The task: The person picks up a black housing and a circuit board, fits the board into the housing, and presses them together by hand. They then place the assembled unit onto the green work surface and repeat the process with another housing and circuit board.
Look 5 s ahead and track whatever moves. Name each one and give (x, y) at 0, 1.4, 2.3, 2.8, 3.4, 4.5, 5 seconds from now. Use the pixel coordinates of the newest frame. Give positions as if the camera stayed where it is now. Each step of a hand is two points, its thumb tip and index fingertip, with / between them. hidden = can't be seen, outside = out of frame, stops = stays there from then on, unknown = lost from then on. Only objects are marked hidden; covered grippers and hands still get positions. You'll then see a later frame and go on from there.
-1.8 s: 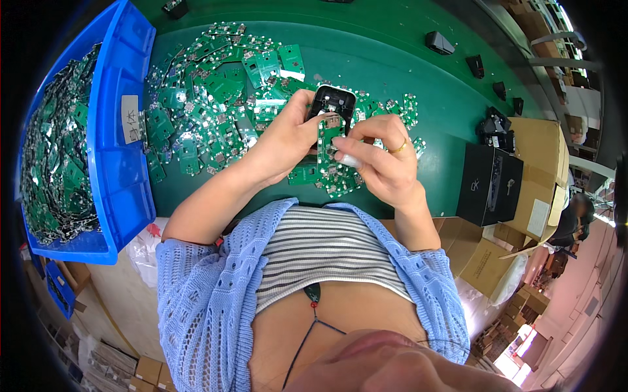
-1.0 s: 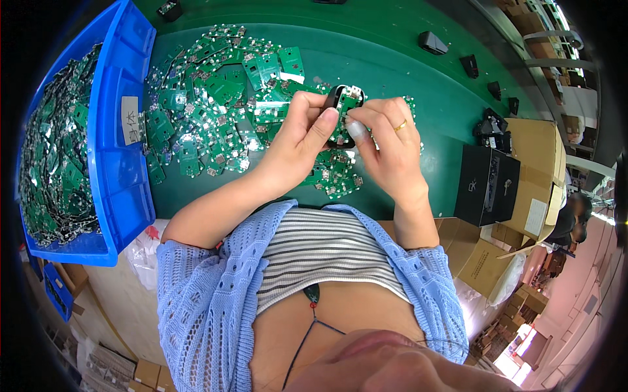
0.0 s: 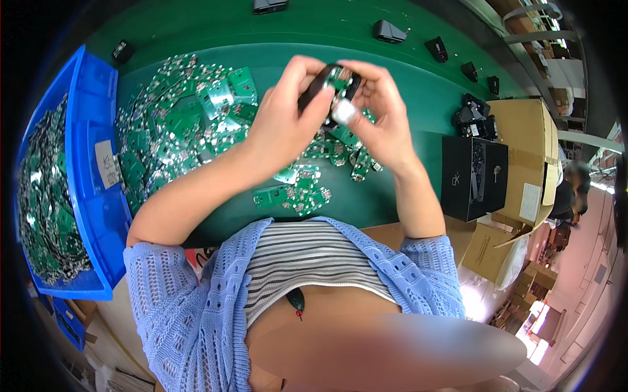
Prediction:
black plastic housing: (330, 93) (329, 39) (329, 39) (329, 39) (329, 39) hidden hidden
black plastic housing: (389, 32) (344, 100) (348, 147) (348, 149) (359, 151) (278, 157) (261, 159)
green circuit board: (339, 88) hidden (336, 46) (336, 46) (336, 46) hidden hidden
green circuit board: hidden (362, 121) (375, 142) (370, 135) (348, 143) (302, 149) (296, 136)
left hand: (330, 89)/(324, 73) (329, 85)/(330, 78) (332, 126)/(335, 119) (331, 128)/(334, 118) (347, 139)/(344, 118) (297, 133)/(296, 128) (290, 143)/(283, 113)
right hand: (337, 111)/(343, 65) (390, 112)/(387, 87) (388, 159)/(387, 146) (384, 149)/(384, 138) (365, 150)/(378, 130) (311, 138)/(309, 126) (315, 141)/(312, 136)

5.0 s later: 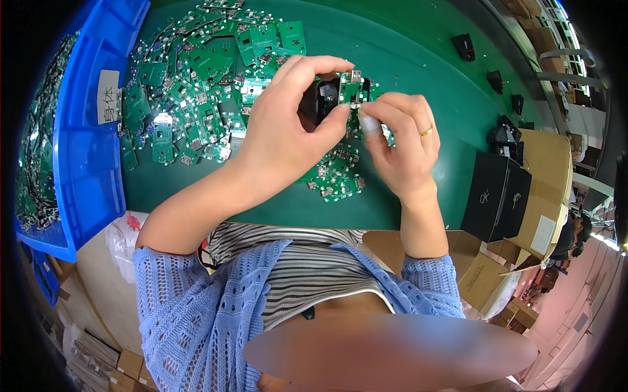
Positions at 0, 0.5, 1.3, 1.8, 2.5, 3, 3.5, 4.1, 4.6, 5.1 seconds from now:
black plastic housing: (326, 102) (328, 110) (328, 96) (348, 100) (349, 92) (341, 95) (362, 100) (356, 102) (360, 104) (362, 111)
green circuit board: (354, 100) (355, 100) (351, 92) (365, 97) (351, 118) (344, 124) (377, 106) (376, 107) (375, 108) (371, 109)
left hand: (342, 107)/(345, 70) (341, 110)/(355, 73) (342, 100)/(350, 70) (353, 103)/(355, 72) (340, 89)/(345, 73) (347, 101)/(340, 81) (358, 115)/(351, 71) (360, 126)/(355, 72) (361, 130)/(354, 73) (360, 130)/(360, 82)
right hand: (366, 115)/(372, 104) (364, 122)/(366, 110) (357, 111)/(355, 96) (362, 100)/(366, 80) (380, 128)/(400, 104) (355, 145)/(352, 133) (382, 117)/(389, 106) (380, 128)/(378, 109) (380, 127)/(380, 113) (374, 133)/(372, 111)

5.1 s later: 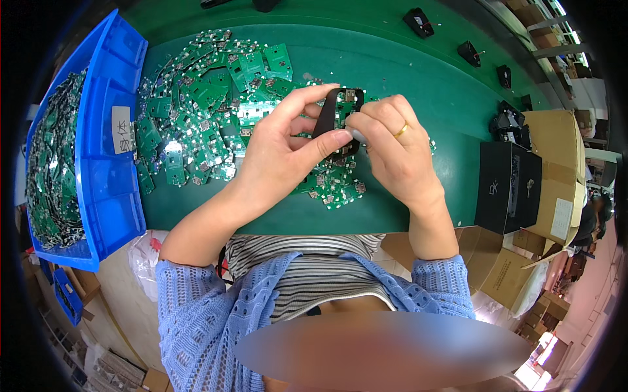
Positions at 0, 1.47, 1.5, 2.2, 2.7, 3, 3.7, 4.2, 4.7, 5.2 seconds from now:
black plastic housing: (339, 118) hidden hidden outside stops
black plastic housing: (418, 23) (414, 15) (408, 14) (364, 98) (353, 107) (355, 102) (343, 123) (326, 124) (321, 127) (316, 130)
green circuit board: (346, 114) hidden hidden outside stops
green circuit board: hidden (398, 122) (398, 122) (408, 102) (373, 102) (367, 101) (354, 118) (345, 107) (343, 125) (346, 126)
left hand: (346, 135)/(340, 91) outside outside (355, 89)/(358, 86) (348, 91)/(356, 88) (349, 90)/(357, 86) (360, 107)/(360, 102) (345, 116)/(346, 104) (336, 110)/(342, 107) (337, 117)/(341, 114)
right hand: (362, 137)/(354, 116) (425, 20)/(427, 13) (425, 20)/(428, 12) (421, 112)/(420, 97) (399, 119)/(418, 90) (391, 114)/(410, 86) (376, 111)/(373, 99) (357, 122)/(361, 110) (349, 116)/(349, 105) (352, 124)/(355, 116)

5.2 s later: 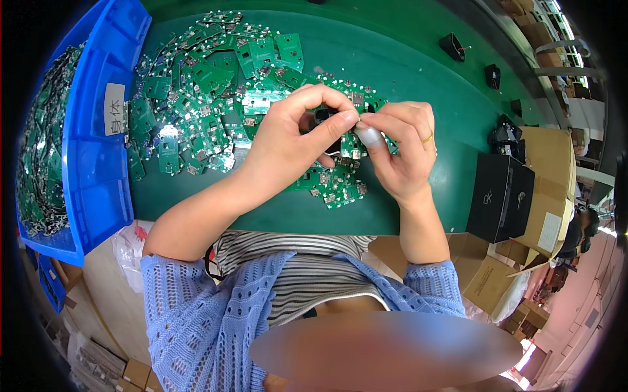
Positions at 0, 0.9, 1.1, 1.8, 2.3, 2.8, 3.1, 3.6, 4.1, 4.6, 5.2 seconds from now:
black plastic housing: (331, 127) (329, 112) (329, 115) (329, 123) (338, 111) (349, 107) (341, 120) (356, 115) (363, 120) (360, 124) (356, 125)
green circuit board: (355, 125) (359, 107) (359, 108) (359, 113) (361, 108) (346, 125) (333, 148) (381, 118) (370, 119) (358, 120) (358, 125)
left hand: (350, 116)/(353, 113) (342, 116)/(351, 89) (342, 118)/(352, 90) (342, 126)/(354, 100) (344, 113)/(352, 85) (339, 109)/(345, 80) (347, 125)/(338, 105) (351, 120)/(344, 97) (356, 138)/(342, 103) (341, 123)/(336, 95) (343, 126)/(338, 94)
right hand: (362, 124)/(370, 118) (365, 131)/(369, 119) (365, 134)/(368, 119) (358, 135)/(363, 127) (363, 114)/(378, 95) (370, 134)/(387, 106) (347, 162)/(340, 147) (384, 118)/(393, 113) (365, 130)/(373, 123) (353, 139)/(372, 84) (352, 139)/(373, 84)

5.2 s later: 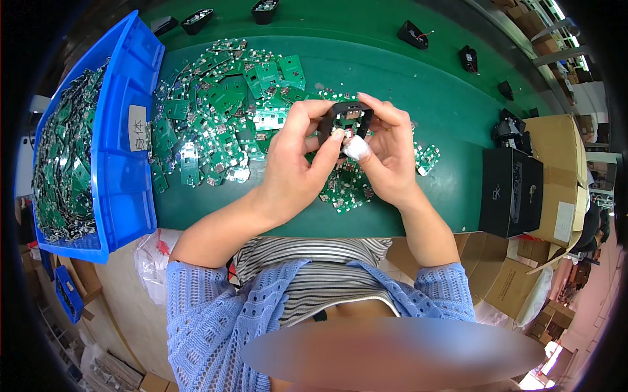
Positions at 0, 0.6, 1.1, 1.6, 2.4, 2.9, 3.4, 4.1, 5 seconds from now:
black plastic housing: (345, 127) (357, 122) (366, 13) (324, 10) stops
black plastic housing: (412, 34) (412, 34) (412, 34) (403, 13) (363, 113) (360, 131) (346, 142) (345, 147) (327, 136)
green circuit board: (347, 127) (359, 118) (366, 12) (331, 5) stops
green circuit board: hidden (427, 160) (427, 160) (427, 160) (434, 161) (432, 150) (368, 116) (359, 121) (353, 114)
left hand: (342, 133)/(334, 105) (346, 123)/(341, 105) (361, 13)/(347, 10) (402, 32)/(389, 7) (340, 105)/(341, 95) (344, 113)/(344, 115) (345, 120)/(340, 120) (351, 124)/(348, 112) (353, 131)/(351, 116)
right hand: (352, 145)/(364, 93) (352, 128)/(370, 89) (422, 31)/(440, 35) (410, 25)/(405, 22) (439, 164)/(440, 147) (439, 147)/(434, 138) (396, 125)/(391, 114) (378, 132)/(385, 107) (372, 136)/(368, 124)

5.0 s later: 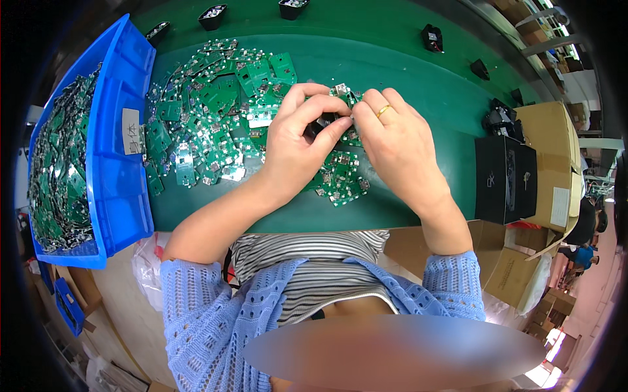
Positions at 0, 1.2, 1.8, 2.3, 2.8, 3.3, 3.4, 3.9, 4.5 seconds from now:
black plastic housing: (324, 125) (322, 119) (322, 121) (322, 120) (321, 123) (322, 127) (322, 127) (335, 114) (336, 107)
left hand: (347, 123)/(344, 108) (343, 114)/(340, 104) (339, 116)/(334, 84) (332, 118)/(338, 79) (336, 121)/(343, 81) (335, 125)/(346, 87) (335, 126)/(346, 89) (337, 118)/(335, 87) (331, 110)/(332, 72)
right hand: (366, 128)/(361, 116) (358, 118)/(358, 109) (360, 122)/(365, 109) (357, 122)/(361, 112) (358, 126)/(359, 115) (355, 131)/(356, 120) (354, 129)/(356, 118) (353, 114)/(358, 79) (356, 103)/(359, 79)

